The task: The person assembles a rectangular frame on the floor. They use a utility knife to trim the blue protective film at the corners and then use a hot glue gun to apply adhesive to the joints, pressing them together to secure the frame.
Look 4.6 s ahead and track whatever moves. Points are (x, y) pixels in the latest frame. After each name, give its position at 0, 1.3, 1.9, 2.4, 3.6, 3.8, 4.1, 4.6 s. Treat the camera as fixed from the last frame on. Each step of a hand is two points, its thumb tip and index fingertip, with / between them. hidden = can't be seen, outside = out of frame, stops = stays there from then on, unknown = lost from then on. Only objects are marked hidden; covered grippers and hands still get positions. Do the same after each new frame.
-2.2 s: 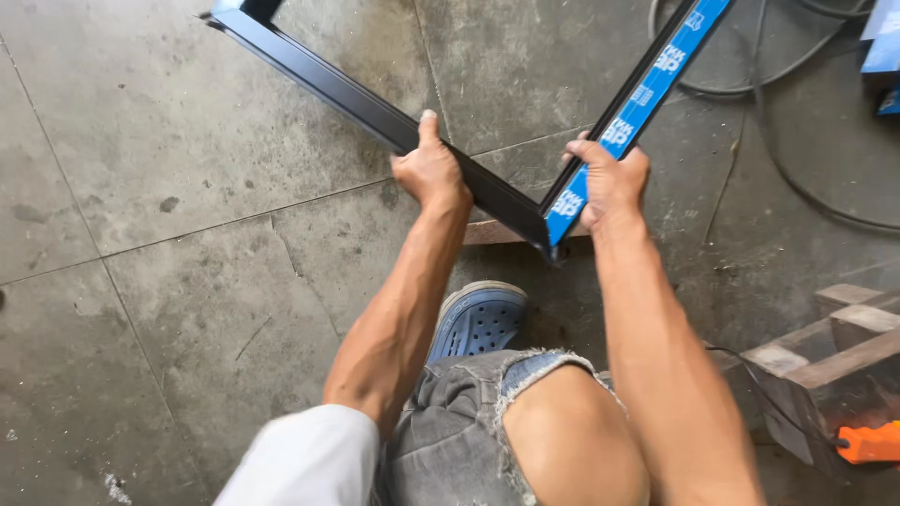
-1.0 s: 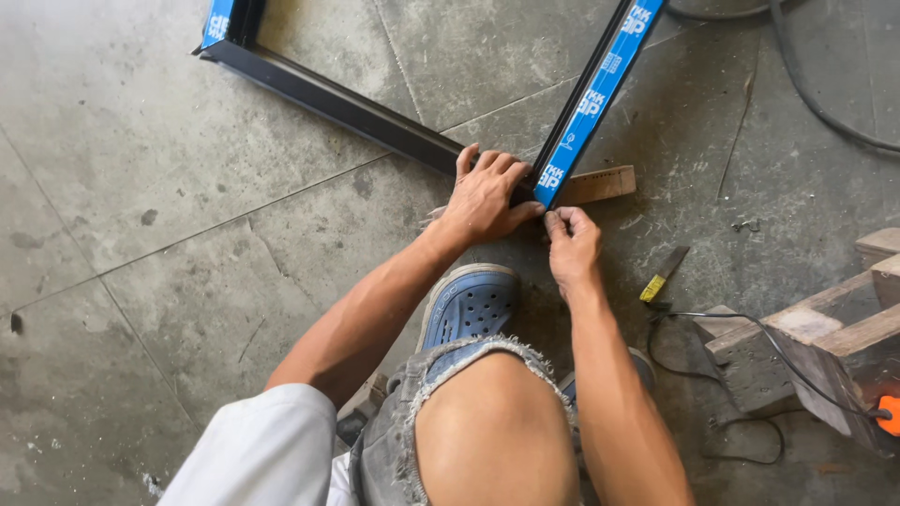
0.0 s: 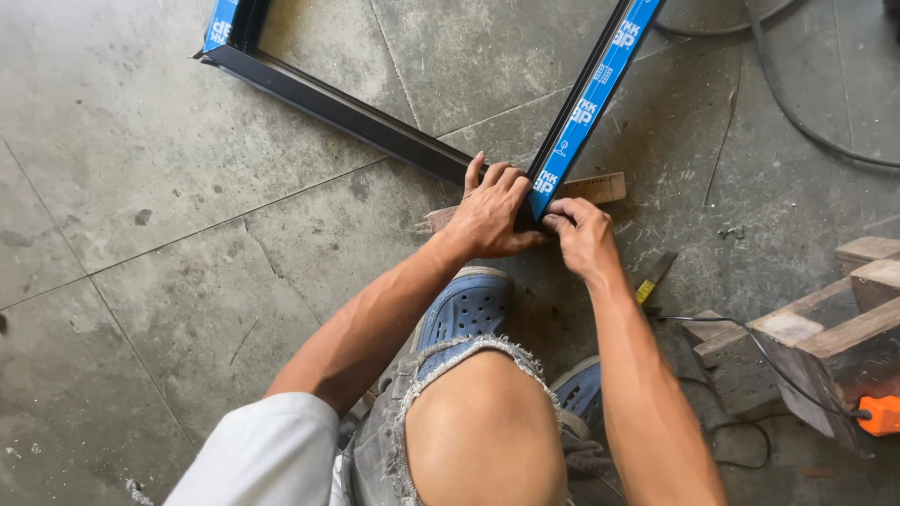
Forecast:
black rectangular frame with blue film: (377, 129) (377, 126) (378, 125) (382, 112) (380, 128) (375, 124) stops
yellow-handled utility knife: (654, 280) (654, 280) (654, 280) (654, 280) (654, 280) (654, 280) (649, 280) (657, 251)
left hand: (538, 241)/(527, 193) (525, 230)/(526, 193) (525, 228)/(523, 194) (534, 210)/(529, 185) (526, 230)/(525, 195) (523, 228)/(525, 192) (513, 241)/(523, 184) (524, 230)/(520, 191)
right hand: (546, 215)/(545, 215) (615, 100)/(616, 99) (634, 59)/(625, 72) outside (575, 168)/(570, 175) (544, 231)/(534, 233) (619, 288)/(654, 284) (639, 259)/(651, 251)

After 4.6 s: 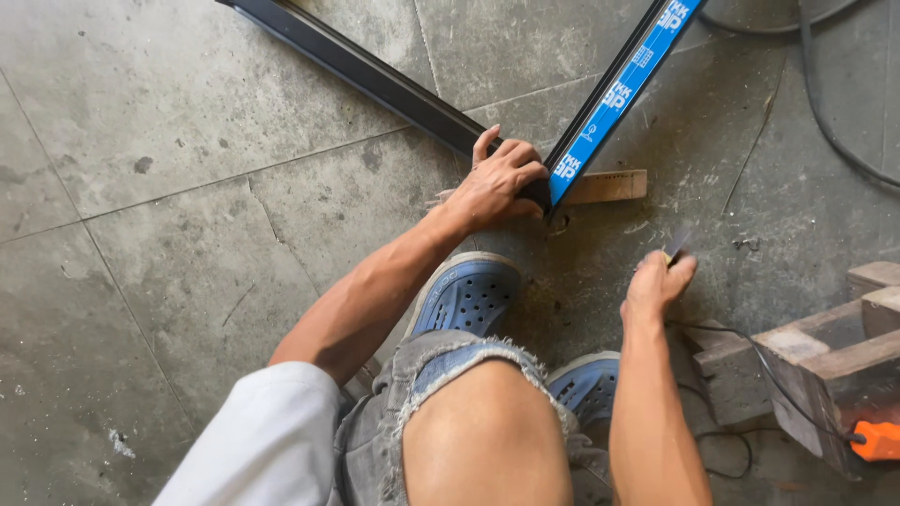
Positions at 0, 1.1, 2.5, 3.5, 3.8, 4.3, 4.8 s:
black rectangular frame with blue film: (394, 87) (395, 90) (407, 96) stops
yellow-handled utility knife: (674, 253) (613, 193) (570, 220) (559, 229) (548, 217) (564, 219) (565, 216)
left hand: (541, 219)/(542, 178) (522, 202)/(526, 170) (526, 202)/(524, 197) (536, 210)/(528, 207) (537, 212)/(524, 213) (524, 210)/(534, 205) (536, 204)/(535, 201)
right hand: (653, 260)/(665, 253) (586, 189)/(624, 190) (545, 214)/(545, 218) (562, 236)/(558, 237) (554, 225)/(553, 221) (544, 219)/(544, 229) (543, 221)/(542, 224)

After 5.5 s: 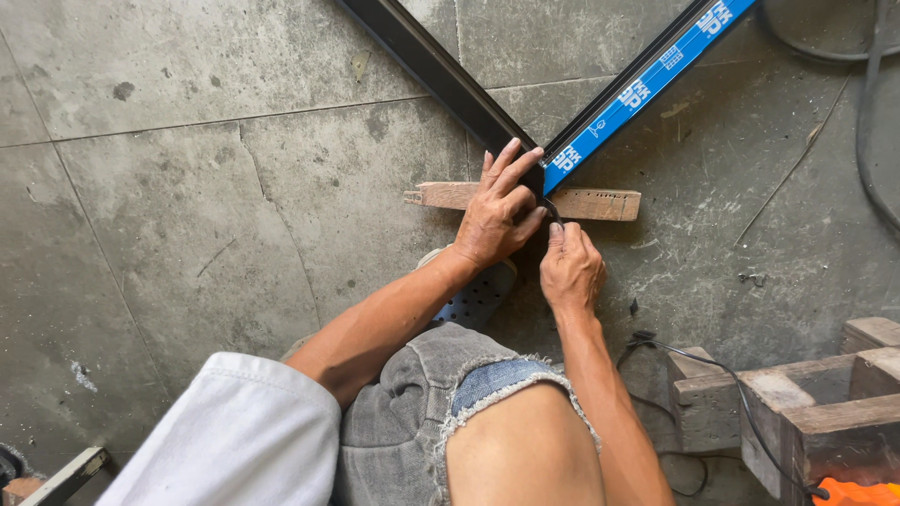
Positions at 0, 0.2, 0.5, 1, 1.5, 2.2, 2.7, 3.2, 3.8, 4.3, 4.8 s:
black rectangular frame with blue film: (427, 63) (427, 62) (428, 66) (430, 63) (425, 61) (413, 53) (406, 31) (410, 59) (418, 80) (412, 78) (408, 71)
yellow-handled utility knife: (555, 221) (554, 220) (550, 216) (551, 217) (550, 219) (555, 226) (628, 271) (568, 250) (598, 235) (599, 240) (569, 259)
left hand: (546, 208)/(534, 208) (546, 209)/(532, 210) (547, 209)/(533, 207) (546, 208)/(535, 195) (543, 211)/(530, 196) (536, 201)/(530, 196) (510, 185)/(543, 144) (521, 206)/(540, 169) (536, 225)/(545, 189) (533, 224)/(542, 191) (521, 227)/(540, 182)
right hand: (557, 225)/(562, 239) (554, 223)/(560, 239) (549, 227)/(555, 234) (552, 226)/(559, 233) (551, 232)/(557, 238) (535, 226)/(534, 236) (616, 263)/(623, 262) (555, 225)/(566, 224) (564, 229)/(567, 230) (569, 228)/(565, 233) (542, 232)/(546, 235)

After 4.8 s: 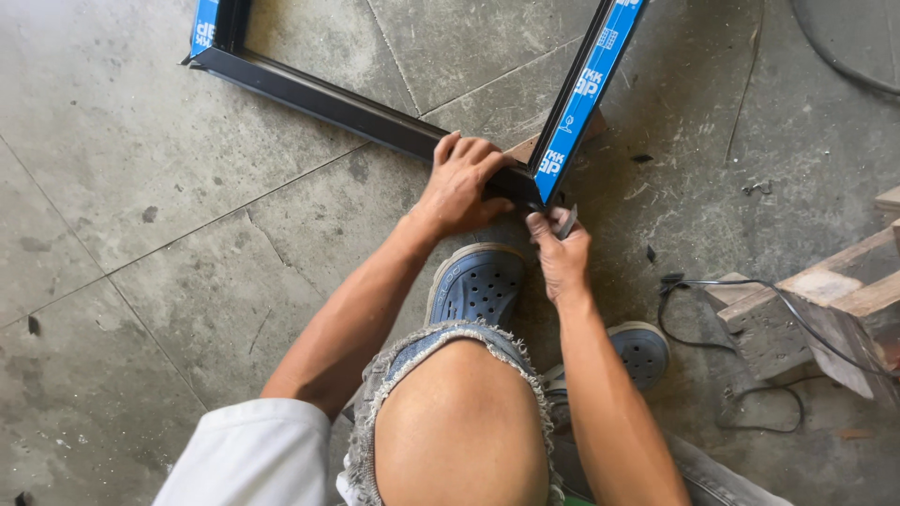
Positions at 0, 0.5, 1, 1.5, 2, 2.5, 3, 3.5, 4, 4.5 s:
black rectangular frame with blue film: (366, 115) (366, 118) (437, 151) (447, 155) (448, 152) (440, 152) (443, 146) (402, 135) (413, 143) (421, 145)
yellow-handled utility knife: (565, 228) (602, 249) (638, 270) (606, 246) (610, 244) (621, 235) (606, 241) (615, 249) (599, 232) (627, 221)
left hand: (509, 212)/(510, 167) (463, 187)/(460, 148) (541, 212)/(535, 170) (558, 192)/(541, 161) (562, 190)/(546, 160) (562, 191)/(546, 159) (255, 146)/(267, 141) (472, 148)/(457, 123) (537, 190)/(526, 167) (404, 158)/(412, 162)
right hand: (530, 211)/(537, 213) (574, 132)/(597, 111) (662, 232)/(643, 244) (604, 213)/(597, 219) (606, 214)/(595, 219) (606, 211)/(599, 215) (599, 215)/(599, 222) (609, 220)/(606, 222) (589, 199)/(577, 210) (615, 181)/(622, 190)

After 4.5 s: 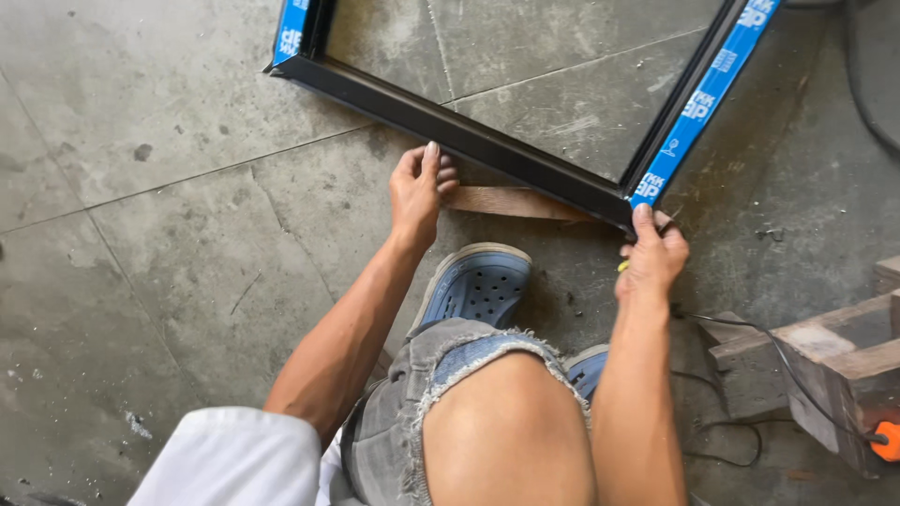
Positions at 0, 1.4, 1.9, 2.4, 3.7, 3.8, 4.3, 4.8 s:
black rectangular frame with blue film: (453, 134) (469, 135) (481, 140) (482, 140) (474, 140) (471, 135) (460, 132) (391, 100)
yellow-handled utility knife: (644, 246) (634, 257) (615, 277) (605, 263) (625, 248) (626, 241) (687, 280) (667, 263)
wooden support strip: (517, 202) (517, 202) (517, 202) (517, 202) (517, 202) (517, 202) (517, 202) (585, 205)
left hand: (434, 145)/(440, 149) (620, 231)/(607, 194) (626, 229)/(610, 195) (618, 227)/(605, 195) (577, 227)/(609, 184) (579, 226)/(610, 188) (588, 222)/(595, 185) (517, 198)/(524, 167)
right hand: (640, 205)/(644, 215) (619, 225)/(620, 223) (623, 263)/(619, 253) (620, 246)/(599, 245) (625, 217)/(609, 227) (620, 213)/(605, 224) (690, 259)/(691, 262) (607, 206)/(639, 185)

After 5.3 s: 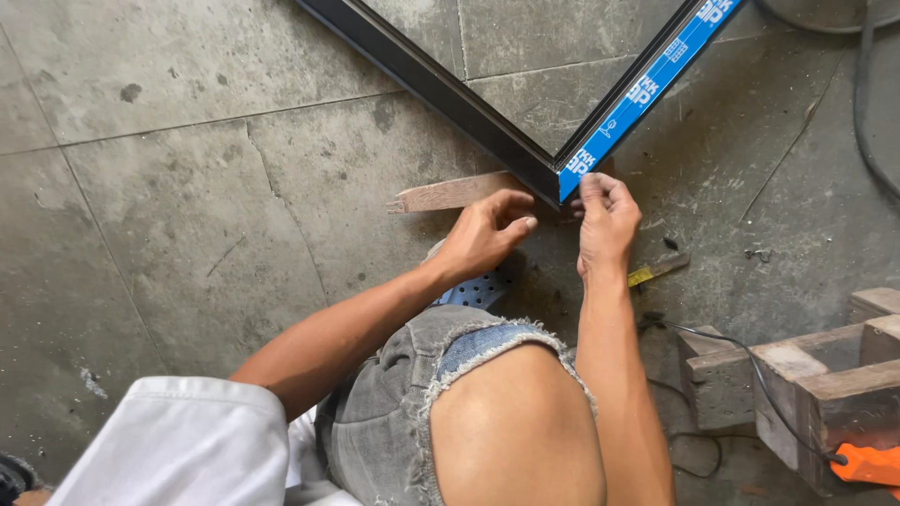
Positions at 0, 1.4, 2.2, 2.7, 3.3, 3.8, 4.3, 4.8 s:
black rectangular frame with blue film: (433, 87) (432, 82) (407, 45) (399, 46) (405, 63) (413, 67) stops
orange glue gun: (868, 464) (868, 464) (868, 464) outside (591, 315) (569, 303) (562, 298) (561, 294)
left hand: (533, 223)/(535, 199) (550, 202)/(550, 211) (564, 202)/(555, 208) (561, 195)/(544, 214) (554, 205)/(542, 194) (557, 206)/(547, 193) (555, 207)/(542, 190) (556, 205)/(539, 184)
right hand: (586, 175)/(590, 175) (574, 197)/(566, 202) (635, 243)/(635, 238) (874, 432)/outside (582, 317)/(586, 316) (560, 316)/(560, 316) (555, 304)/(551, 306) (554, 295)/(548, 299)

